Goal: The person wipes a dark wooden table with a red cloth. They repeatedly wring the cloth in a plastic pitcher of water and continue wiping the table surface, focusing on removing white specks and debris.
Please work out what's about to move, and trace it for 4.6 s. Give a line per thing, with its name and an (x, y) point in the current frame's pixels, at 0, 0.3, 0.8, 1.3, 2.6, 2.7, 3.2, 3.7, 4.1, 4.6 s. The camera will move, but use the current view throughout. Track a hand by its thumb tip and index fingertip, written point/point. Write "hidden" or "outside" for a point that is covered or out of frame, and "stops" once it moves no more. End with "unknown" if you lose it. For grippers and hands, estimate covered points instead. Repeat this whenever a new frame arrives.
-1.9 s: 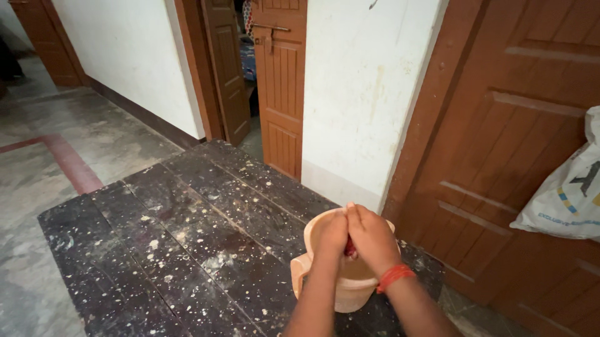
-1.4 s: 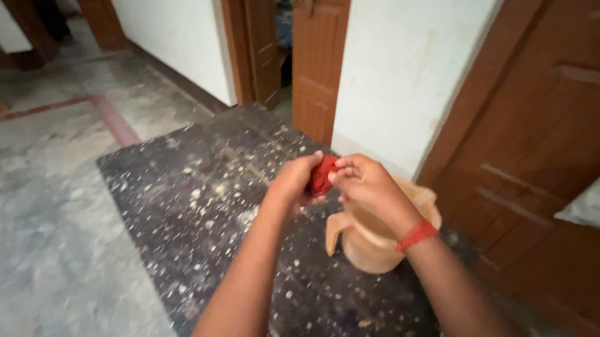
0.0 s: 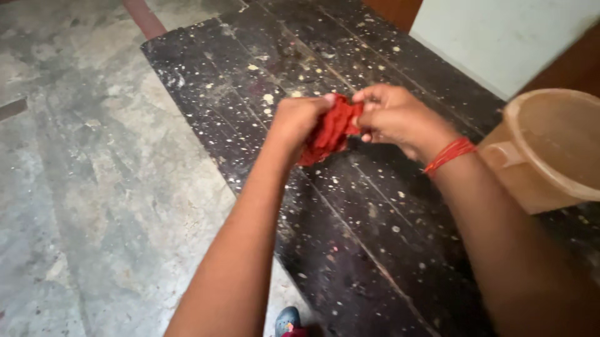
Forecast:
red cloth: (330, 129) (347, 130) (346, 154) (307, 111) (309, 56) (317, 55) (324, 130) (307, 96) (288, 93) (330, 126)
left hand: (332, 95)/(336, 109) (320, 101)/(318, 124) (327, 146)/(317, 142) (250, 105)/(257, 100) (334, 98)/(316, 77) (341, 98)/(327, 75) (317, 55)/(308, 82) (311, 1)/(315, 24) outside (244, 34)/(235, 52)
right hand: (358, 116)/(353, 106) (399, 108)/(388, 104) (351, 97)/(337, 87) (365, 63)/(356, 51) outside (318, 2)/outside (359, 99)/(374, 67) (319, 111)/(316, 119) (391, 154)/(398, 154) (445, 102)/(441, 109)

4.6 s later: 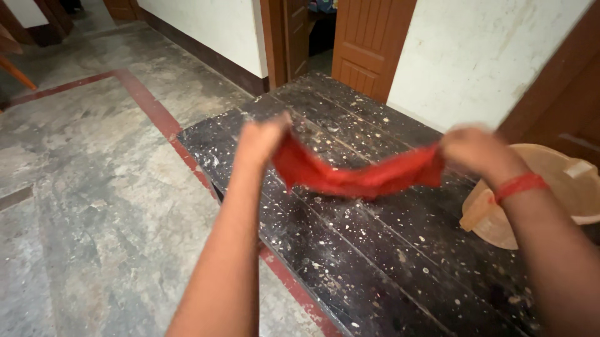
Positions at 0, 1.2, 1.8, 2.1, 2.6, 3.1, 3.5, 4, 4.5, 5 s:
red cloth: (358, 178) (354, 180) (357, 172) (358, 187) (358, 204) (355, 209) (353, 203) (349, 198) (363, 215) (358, 206)
left hand: (285, 116)/(272, 129) (355, 185)/(337, 170) (356, 179)/(339, 161) (360, 203)/(342, 181) (370, 219)/(342, 197) (365, 219)/(335, 195) (364, 215)/(337, 195) (356, 214)/(334, 196) (366, 229)/(342, 203) (359, 216)/(347, 201)
right hand: (447, 148)/(443, 154) (365, 183)/(376, 165) (369, 179)/(375, 162) (371, 205)/(377, 184) (380, 207)/(398, 194) (372, 204)/(388, 190) (373, 200)/(382, 185) (361, 196)/(362, 185) (402, 207)/(397, 210) (365, 217)/(364, 207)

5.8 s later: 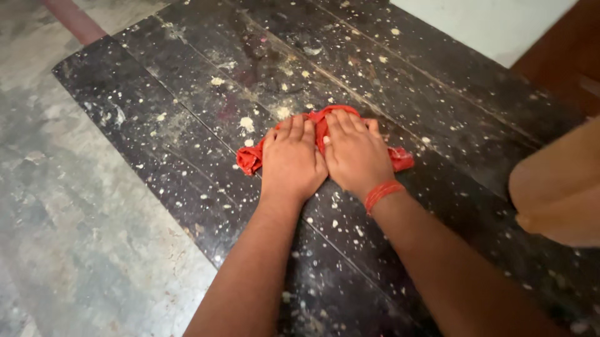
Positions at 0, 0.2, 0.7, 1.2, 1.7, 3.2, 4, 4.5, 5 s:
red cloth: (320, 136) (317, 121) (314, 112) (313, 121) (275, 137) (306, 162) (228, 134) (207, 104) (207, 99)
left hand: (317, 146)/(307, 120) (313, 130)/(302, 105) (311, 122)/(298, 97) (307, 131)/(295, 103) (260, 139)/(252, 130) (301, 177)/(288, 144) (200, 138)/(190, 108) (181, 98)/(169, 74) (186, 103)/(169, 77)
right hand: (330, 140)/(333, 116) (324, 121)/(327, 98) (321, 112)/(322, 91) (324, 132)/(330, 106) (270, 134)/(279, 114) (311, 185)/(315, 152) (211, 145)/(215, 112) (190, 100)/(195, 73) (200, 110)/(202, 80)

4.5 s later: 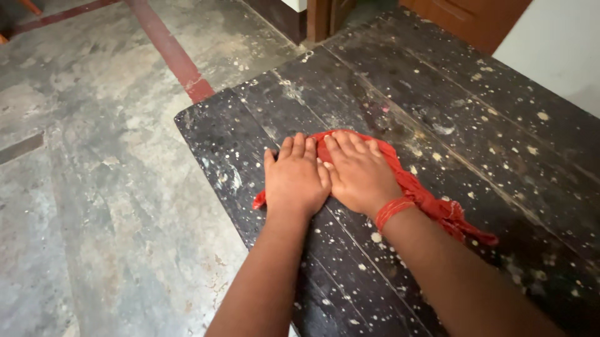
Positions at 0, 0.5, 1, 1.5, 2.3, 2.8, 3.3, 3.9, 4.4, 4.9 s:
red cloth: (342, 170) (344, 166) (375, 219) (428, 283) (414, 208) (404, 208) (455, 164) (455, 151) (388, 174) (427, 177)
left hand: (322, 164)/(308, 137) (325, 169)/(308, 139) (369, 236)/(346, 197) (412, 289)/(392, 246) (309, 135)/(314, 134) (320, 151)/(314, 122) (459, 125)/(452, 124) outside/(405, 2) (367, 173)/(363, 161) (380, 187)/(379, 183)
right hand: (329, 166)/(333, 138) (338, 177)/(340, 147) (382, 244)/(383, 210) (460, 305)/(462, 266) (564, 210)/(541, 186) (559, 159)/(549, 124) outside outside (462, 188)/(462, 171) (504, 177)/(497, 174)

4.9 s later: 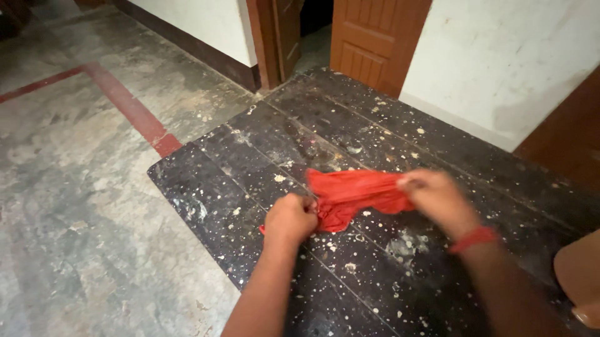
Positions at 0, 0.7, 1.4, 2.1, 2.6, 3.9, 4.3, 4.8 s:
red cloth: (347, 195) (355, 200) (389, 201) (390, 195) (404, 186) (401, 197) (350, 158) (325, 145)
left hand: (311, 210)/(312, 207) (344, 218)/(336, 195) (399, 218)/(387, 191) (398, 207)/(384, 182) (412, 200)/(398, 179) (404, 207)/(386, 185) (348, 163)/(335, 145) (322, 149)/(312, 133)
right hand: (401, 184)/(400, 182) (367, 196)/(377, 177) (424, 218)/(419, 197) (415, 205)/(411, 196) (424, 196)/(423, 194) (413, 204)/(414, 201) (356, 161)/(357, 159) (331, 146)/(334, 144)

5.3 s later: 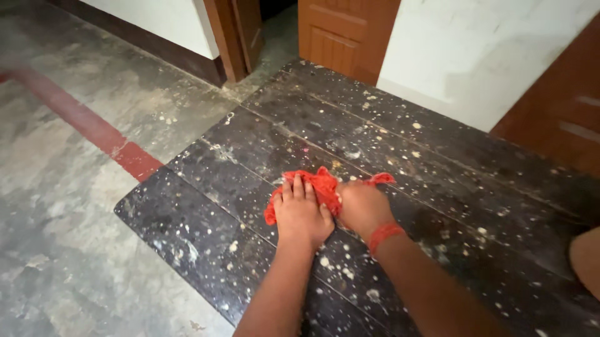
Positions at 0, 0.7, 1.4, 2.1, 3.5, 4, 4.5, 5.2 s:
red cloth: (323, 192) (364, 260) (343, 307) outside outside outside outside outside
left hand: (323, 206)/(304, 181) (376, 287)/(353, 249) outside/(332, 291) outside outside outside outside outside
right hand: (341, 202)/(342, 196) (383, 275)/(384, 267) (359, 333)/(362, 319) outside outside outside outside outside

